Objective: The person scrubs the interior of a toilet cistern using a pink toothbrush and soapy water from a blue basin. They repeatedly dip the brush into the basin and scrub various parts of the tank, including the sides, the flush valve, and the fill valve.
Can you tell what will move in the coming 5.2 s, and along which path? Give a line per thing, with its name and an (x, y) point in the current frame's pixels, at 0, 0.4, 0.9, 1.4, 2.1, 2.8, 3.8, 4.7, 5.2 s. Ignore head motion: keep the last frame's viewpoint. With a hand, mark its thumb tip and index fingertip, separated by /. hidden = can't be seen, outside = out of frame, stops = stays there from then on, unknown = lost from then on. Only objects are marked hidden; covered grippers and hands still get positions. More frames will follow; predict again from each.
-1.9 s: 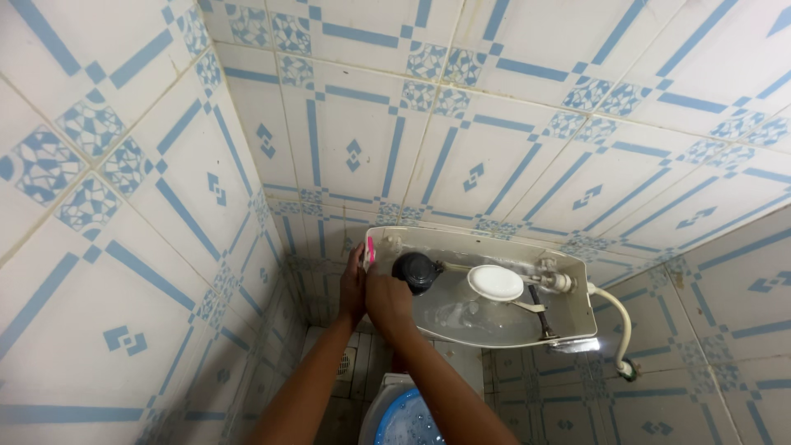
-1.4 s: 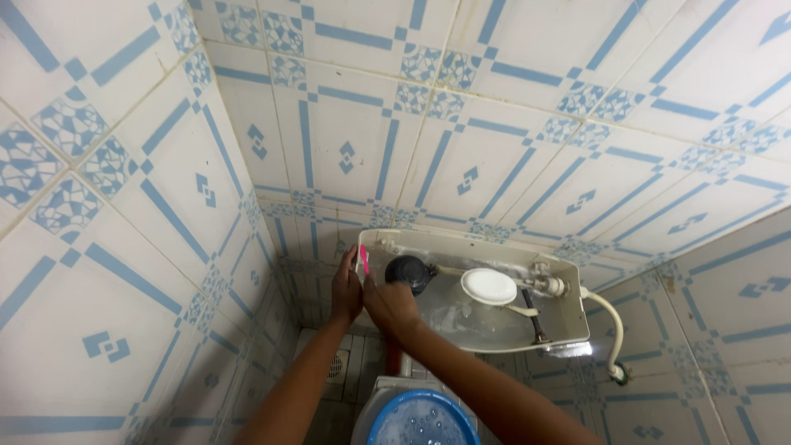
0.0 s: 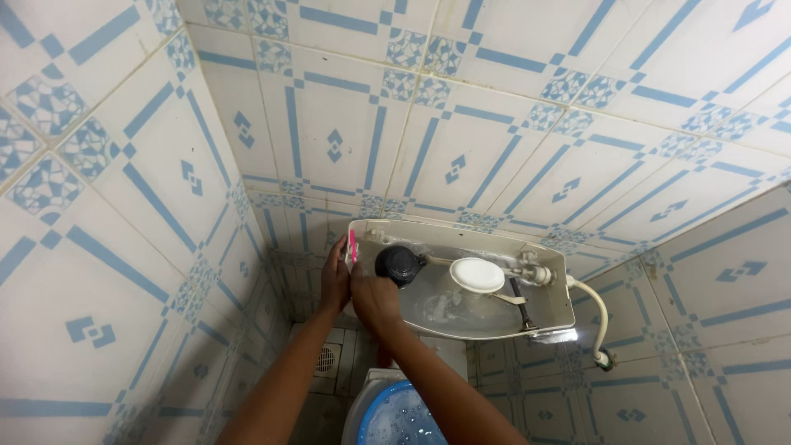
pink toothbrush: (353, 252) (355, 265) (356, 274) (360, 301) (378, 293) (356, 267) (361, 303) (374, 271) (357, 254)
left hand: (344, 265)/(348, 243) (342, 267)/(347, 245) (340, 262)/(346, 243) (333, 277)/(335, 257) (364, 307)/(372, 276) (334, 300)/(336, 273) (312, 289)/(335, 272) (327, 292)/(338, 277) (378, 300)/(364, 259)
right hand: (365, 298)/(364, 278) (367, 308)/(365, 283) (366, 311)/(361, 282) (380, 325)/(375, 304) (384, 299)/(374, 301) (357, 269)/(366, 277) (347, 314)/(354, 324) (383, 276)/(380, 305) (364, 273)/(359, 288)

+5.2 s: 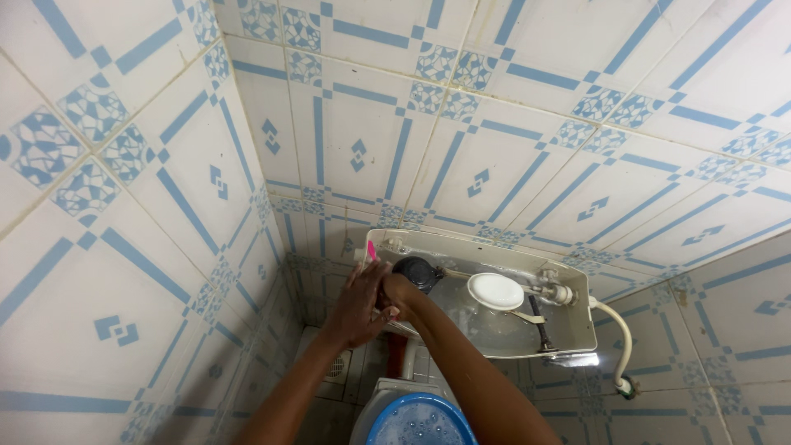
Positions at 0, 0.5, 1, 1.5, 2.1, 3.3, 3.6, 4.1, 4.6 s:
pink toothbrush: (373, 255) (371, 257) (372, 255) (370, 258) (413, 231) (413, 229) (410, 233) (404, 238) (400, 233)
left hand: (394, 302)/(381, 260) (401, 316)/(380, 270) (407, 307)/(381, 268) (410, 301)/(383, 270) (409, 343)/(390, 294) (408, 345)/(393, 306) stops
right hand: (380, 274)/(373, 289) (374, 277)/(366, 289) (375, 279)/(368, 290) (376, 284)/(369, 291) (440, 235)/(444, 235) (430, 230)/(432, 230) (427, 238)/(427, 235) (421, 239)/(422, 237) (416, 239)/(420, 239)

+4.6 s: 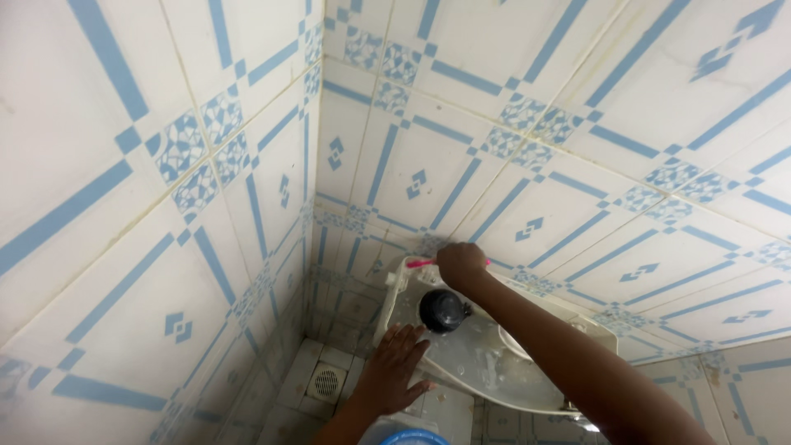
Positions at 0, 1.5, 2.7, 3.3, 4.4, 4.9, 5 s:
pink toothbrush: (430, 262) (413, 266) (437, 275) (495, 293) (557, 322) (552, 333) (521, 308)
right hand: (446, 272)/(448, 272) (431, 265)/(441, 264) (454, 283)/(455, 279) (511, 294)/(516, 293) (554, 321)/(563, 313) (560, 321)/(563, 321) (538, 310)/(542, 318)

